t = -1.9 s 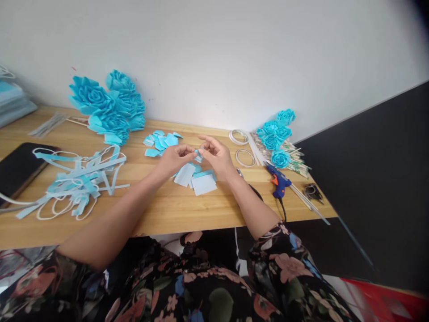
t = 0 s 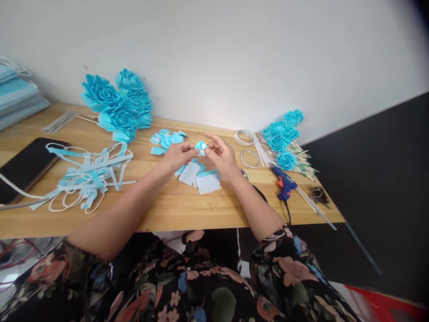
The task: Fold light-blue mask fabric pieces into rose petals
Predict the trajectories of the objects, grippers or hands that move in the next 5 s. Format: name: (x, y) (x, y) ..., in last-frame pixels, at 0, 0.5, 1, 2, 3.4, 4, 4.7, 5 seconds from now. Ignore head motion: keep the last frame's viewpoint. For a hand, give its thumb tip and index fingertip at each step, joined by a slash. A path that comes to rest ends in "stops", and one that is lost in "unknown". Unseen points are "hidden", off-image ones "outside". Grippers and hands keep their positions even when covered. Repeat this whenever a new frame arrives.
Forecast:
folded light-blue fabric petal: (201, 148) (204, 151) (207, 157) (204, 145) (200, 147) stops

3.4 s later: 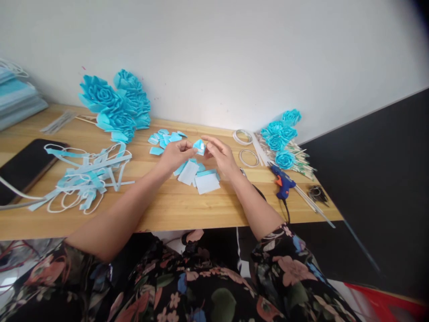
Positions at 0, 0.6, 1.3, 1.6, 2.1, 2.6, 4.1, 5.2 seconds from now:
folded light-blue fabric petal: (199, 147) (200, 146) (200, 147) (200, 148) (199, 147) (181, 130) hidden hidden
pale blue mask fabric rectangle: (188, 173) (188, 173) (188, 173) (188, 173) (188, 173) (188, 173) (191, 166) (199, 146)
left hand: (199, 151)/(192, 154) (196, 149)/(191, 152) (200, 152)/(193, 154) (198, 152)/(192, 155) (195, 147)/(190, 150) (175, 132)/(173, 138) (194, 145)/(196, 150) (204, 155)/(198, 150)
right hand: (206, 145)/(200, 138) (204, 152)/(199, 138) (202, 154)/(197, 139) (204, 149)/(200, 138) (210, 143)/(204, 134) (217, 137)/(214, 132) (195, 160)/(196, 161) (208, 143)/(208, 146)

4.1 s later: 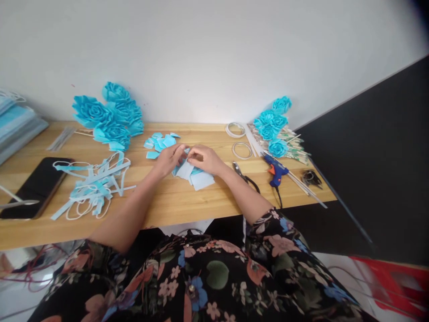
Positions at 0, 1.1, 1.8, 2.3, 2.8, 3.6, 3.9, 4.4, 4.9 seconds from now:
pale blue mask fabric rectangle: (185, 167) (190, 148) (184, 148) (184, 145) (185, 145) (185, 146) (187, 150) (188, 146) (188, 147)
left hand: (186, 147)/(190, 151) (196, 155)/(191, 151) (187, 147)/(184, 146) (187, 144)/(189, 147) (187, 143)/(190, 147) (192, 152)/(188, 140) (190, 153)/(188, 139) (190, 147)/(186, 152) (190, 147)/(185, 155)
right hand: (189, 160)/(190, 161) (199, 144)/(200, 146) (200, 145)/(196, 138) (195, 150)/(192, 151) (195, 149)/(196, 150) (194, 150)/(193, 139) (194, 152)/(191, 138) (192, 153)/(190, 141) (195, 147)/(195, 155)

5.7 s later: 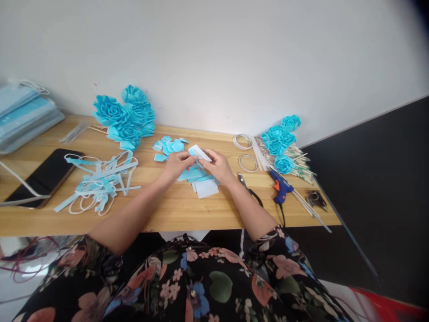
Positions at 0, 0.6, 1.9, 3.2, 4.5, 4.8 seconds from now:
left hand: (200, 156)/(193, 164) (199, 156)/(192, 165) (196, 152)/(195, 156) (192, 151)/(190, 155) (193, 151)/(191, 154) (196, 153)/(193, 157)
right hand: (199, 161)/(196, 149) (198, 162)/(195, 150) (199, 161)/(195, 151) (201, 168)/(189, 167) (200, 161)/(194, 160) (200, 160)/(195, 160)

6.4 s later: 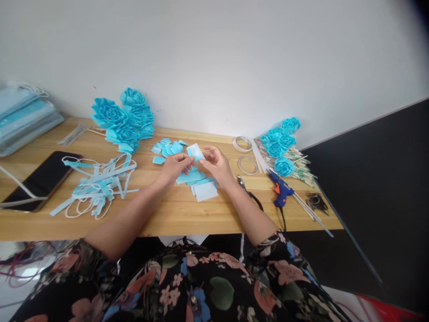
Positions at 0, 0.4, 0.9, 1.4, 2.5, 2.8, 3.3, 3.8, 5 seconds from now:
pale blue mask fabric rectangle: (195, 153) (195, 152) (194, 150) (195, 152) (199, 153) (199, 154) (201, 159) (203, 161) (196, 164)
left hand: (196, 158)/(191, 165) (197, 158)/(192, 166) (195, 155)/(194, 163) (196, 157)/(194, 164) (196, 157)/(194, 151) (197, 158)/(194, 165) (198, 162)/(194, 167) (200, 162)/(196, 167) (196, 157)/(193, 162)
right hand: (200, 160)/(202, 149) (200, 159)/(201, 160) (199, 160)/(201, 161) (201, 159)/(202, 159) (200, 159)/(201, 160) (199, 161)/(202, 160) (199, 161)/(201, 160) (199, 161)/(200, 160) (204, 160)/(197, 154)

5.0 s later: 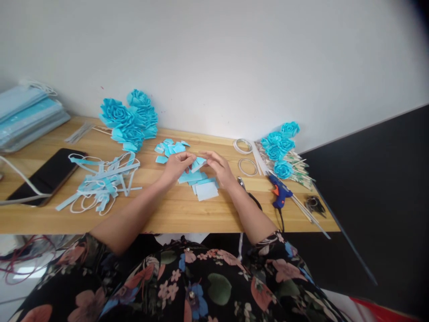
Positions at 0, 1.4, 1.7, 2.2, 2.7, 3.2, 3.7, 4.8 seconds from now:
pale blue mask fabric rectangle: (198, 164) (201, 158) (200, 156) (198, 156) (200, 159) (206, 157) (202, 159) (200, 159)
left hand: (199, 156)/(196, 162) (203, 167)/(198, 170) (202, 162)/(198, 168) (203, 163)/(197, 167) (203, 167)/(198, 172) (200, 158)/(198, 162) (203, 163)/(198, 168) (203, 162)/(197, 167)
right hand: (206, 160)/(200, 154) (204, 157)/(205, 162) (210, 154)/(206, 155) (203, 160)/(203, 158) (202, 161)/(202, 159) (208, 155)/(209, 158) (204, 158)/(205, 162) (204, 159)/(205, 162)

